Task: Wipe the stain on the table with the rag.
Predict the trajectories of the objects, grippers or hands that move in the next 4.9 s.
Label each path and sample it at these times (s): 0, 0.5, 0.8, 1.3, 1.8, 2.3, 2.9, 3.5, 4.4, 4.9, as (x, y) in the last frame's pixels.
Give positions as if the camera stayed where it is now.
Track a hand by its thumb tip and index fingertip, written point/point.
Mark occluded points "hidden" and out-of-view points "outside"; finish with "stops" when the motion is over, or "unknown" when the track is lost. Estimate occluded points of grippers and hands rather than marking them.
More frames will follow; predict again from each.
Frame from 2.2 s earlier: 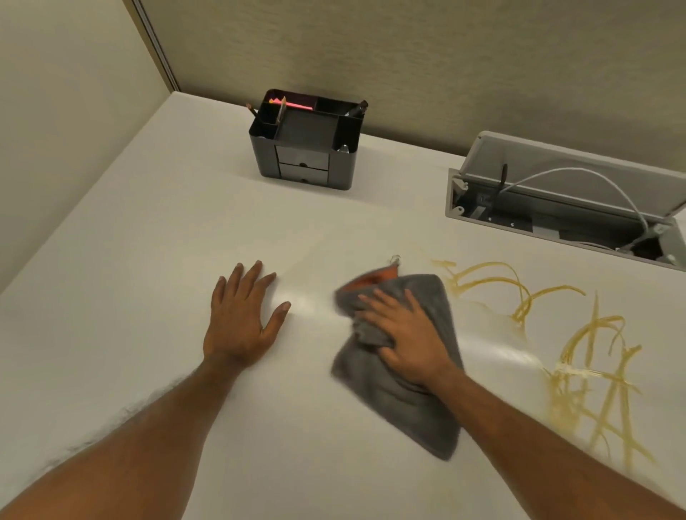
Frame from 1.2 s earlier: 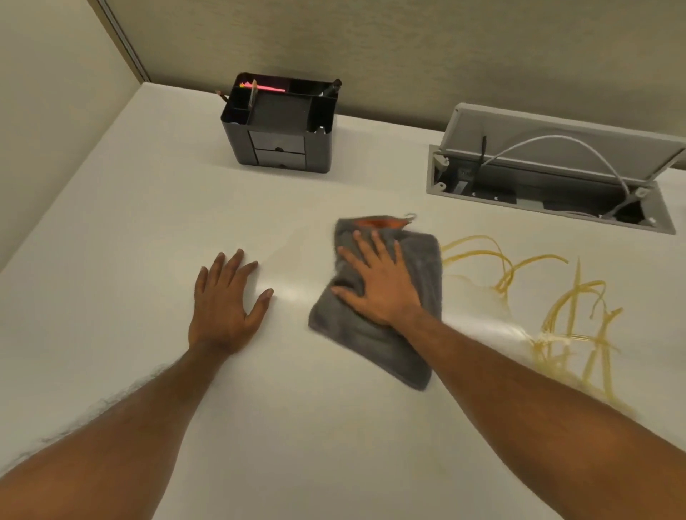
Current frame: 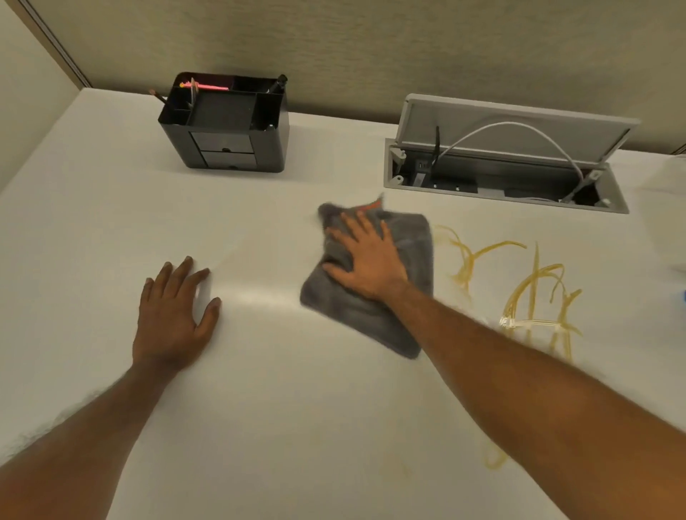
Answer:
gray rag with orange lining: (373, 276) (391, 278) (393, 339) (350, 330) (381, 326) (398, 341) (411, 382) (441, 381) (405, 494) (455, 478)
left hand: (214, 302)/(205, 276) (214, 302)/(204, 276) (215, 301)/(205, 275) (215, 302)/(205, 276) (269, 298)/(263, 275) (308, 296)/(303, 274) (307, 294)/(302, 274) (321, 314)/(302, 274) (344, 333)/(331, 299) (348, 336)/(333, 300)
right hand: (327, 265)/(332, 230) (345, 252)/(362, 220) (356, 321)/(349, 285) (296, 339)/(299, 287) (330, 307)/(346, 263) (348, 310)/(369, 270) (361, 353)/(382, 303) (384, 351)/(417, 303) (346, 482)/(367, 402) (395, 474)/(415, 387)

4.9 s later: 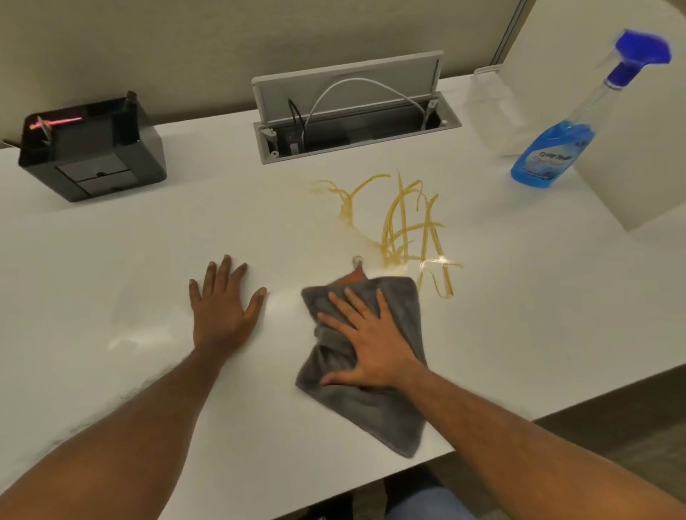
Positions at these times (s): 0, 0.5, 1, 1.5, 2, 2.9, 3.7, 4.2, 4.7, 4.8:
gray rag with orange lining: (368, 357) (379, 331) (393, 286) (427, 279) (455, 282) (395, 267) (407, 295) (393, 254) (429, 276) (405, 260)
left hand: (259, 290)/(242, 268) (259, 290)/(243, 269) (263, 283)/(243, 266) (298, 251)/(279, 233) (299, 243)/(290, 232) stops
right hand: (322, 373)/(322, 307) (330, 336)/(339, 280) (352, 271)/(368, 237) (385, 255)/(419, 218) (424, 257)/(429, 230) (353, 256)/(369, 220) (367, 300)/(358, 268) (348, 244)/(374, 202) (389, 260)/(409, 223) (364, 245)/(396, 208)

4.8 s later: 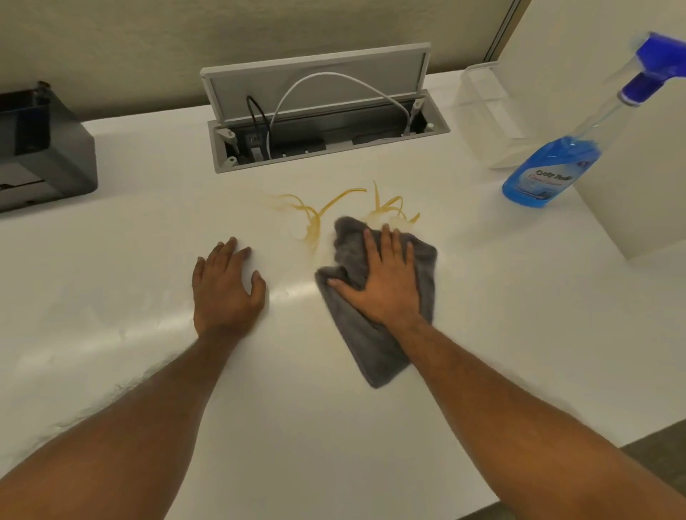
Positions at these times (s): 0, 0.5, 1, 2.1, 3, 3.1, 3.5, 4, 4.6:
gray rag with orange lining: (379, 295) (416, 317) (325, 308) (433, 297) (404, 252) (386, 232) (392, 308) (333, 222) (344, 223)
right hand: (331, 277)/(372, 231) (373, 298)/(396, 255) (274, 301)/(301, 245) (393, 269)/(420, 237) (363, 230)/(382, 198) (342, 211)/(368, 175) (346, 305)/(355, 256) (285, 214)/(312, 173) (299, 206)/(327, 170)

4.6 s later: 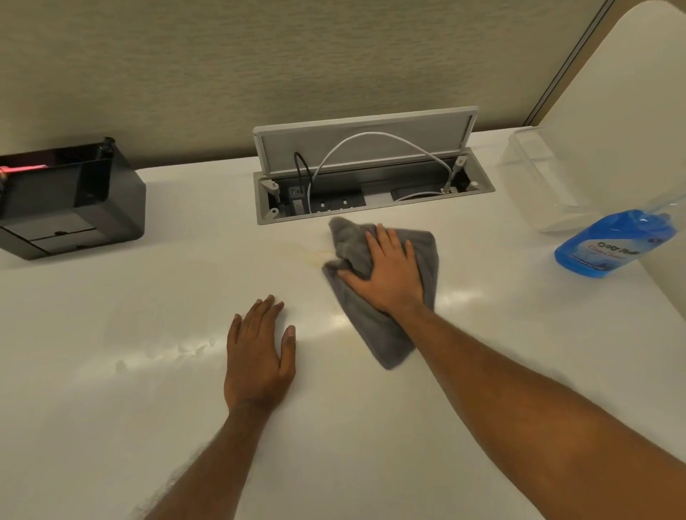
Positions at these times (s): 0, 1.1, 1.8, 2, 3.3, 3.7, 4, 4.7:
gray rag with orange lining: (385, 285) (316, 284) (456, 318) (410, 279) (481, 339) (484, 413) (480, 343) (496, 476)
left hand: (289, 328)/(281, 304) (286, 328)/(268, 309) (292, 330)/(278, 307) (294, 328)/(275, 303) (295, 333)/(273, 304) (306, 343)/(289, 311) (304, 354)/(288, 317) (306, 374)/(290, 339)
right hand: (341, 267)/(369, 228) (272, 274)/(300, 232) (421, 284)/(458, 267) (372, 250)/(413, 231) (442, 313)/(454, 276) (433, 406)/(465, 356) (431, 336)/(459, 296) (439, 486)/(459, 420)

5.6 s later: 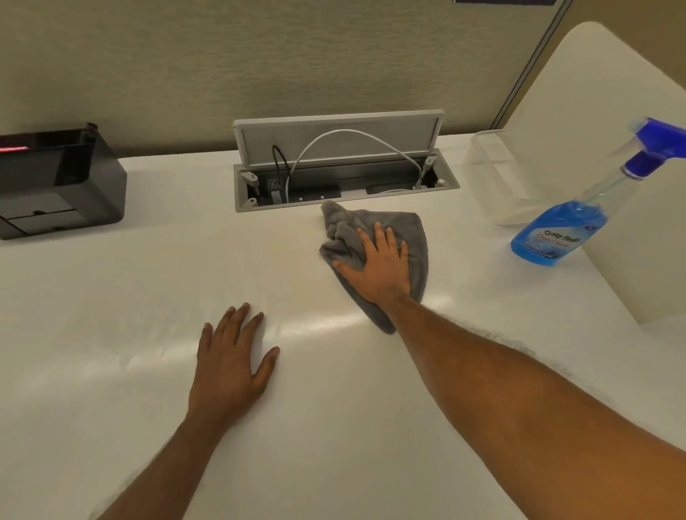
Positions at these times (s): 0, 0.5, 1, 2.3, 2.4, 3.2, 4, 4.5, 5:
gray rag with orange lining: (378, 259) (253, 269) (78, 351) (191, 440) (267, 409) (323, 427) (441, 401) (426, 330) (457, 291)
left hand: (272, 348)/(259, 318) (144, 376)/(132, 352) (17, 434)/(6, 408) (10, 443)/(10, 412) (56, 437)/(51, 406) (140, 411)/(138, 382) (308, 338)/(294, 311) (339, 299)/(321, 276) (338, 282)/(321, 262)
right hand: (337, 258)/(362, 226) (204, 279)/(233, 239) (13, 390)/(49, 326) (140, 477)/(163, 410) (223, 426)/(248, 370) (284, 443)/(306, 388) (402, 404)/(422, 356) (386, 338)/(402, 294) (425, 288)/(437, 259)

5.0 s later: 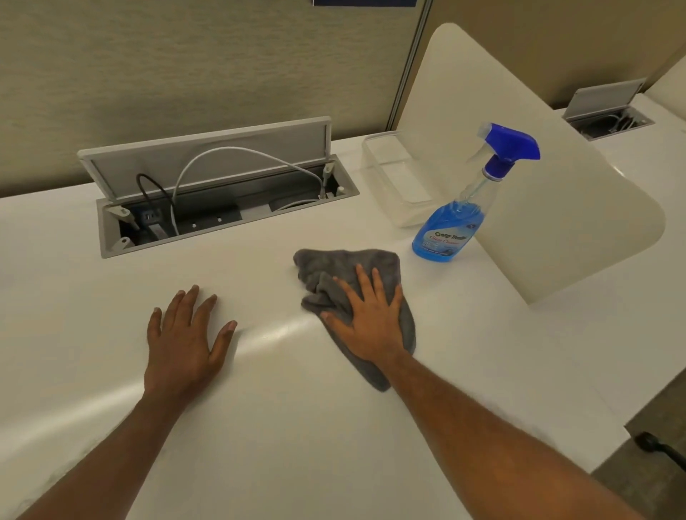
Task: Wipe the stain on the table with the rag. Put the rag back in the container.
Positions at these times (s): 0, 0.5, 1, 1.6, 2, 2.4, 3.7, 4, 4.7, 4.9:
gray rag with orange lining: (360, 307) (305, 256) (277, 296) (309, 384) (311, 391) (315, 398) (275, 343) (258, 362) (302, 345) (271, 306)
left hand: (227, 324)/(212, 301) (218, 291)/(203, 280) (253, 273)/(223, 270) (276, 358)/(240, 341) (270, 338)/(241, 338) (281, 336)/(275, 319) (193, 176)/(219, 123) (202, 172)/(244, 149) (132, 42)/(196, 17) (80, 22)/outside
right hand: (327, 310)/(338, 275) (269, 262)/(285, 229) (241, 310)/(250, 273) (264, 408)/(275, 354) (337, 362)/(353, 335) (344, 347)/(365, 315) (303, 390)/(281, 348) (285, 392)/(280, 352) (314, 378)/(319, 310) (376, 357)/(370, 267)

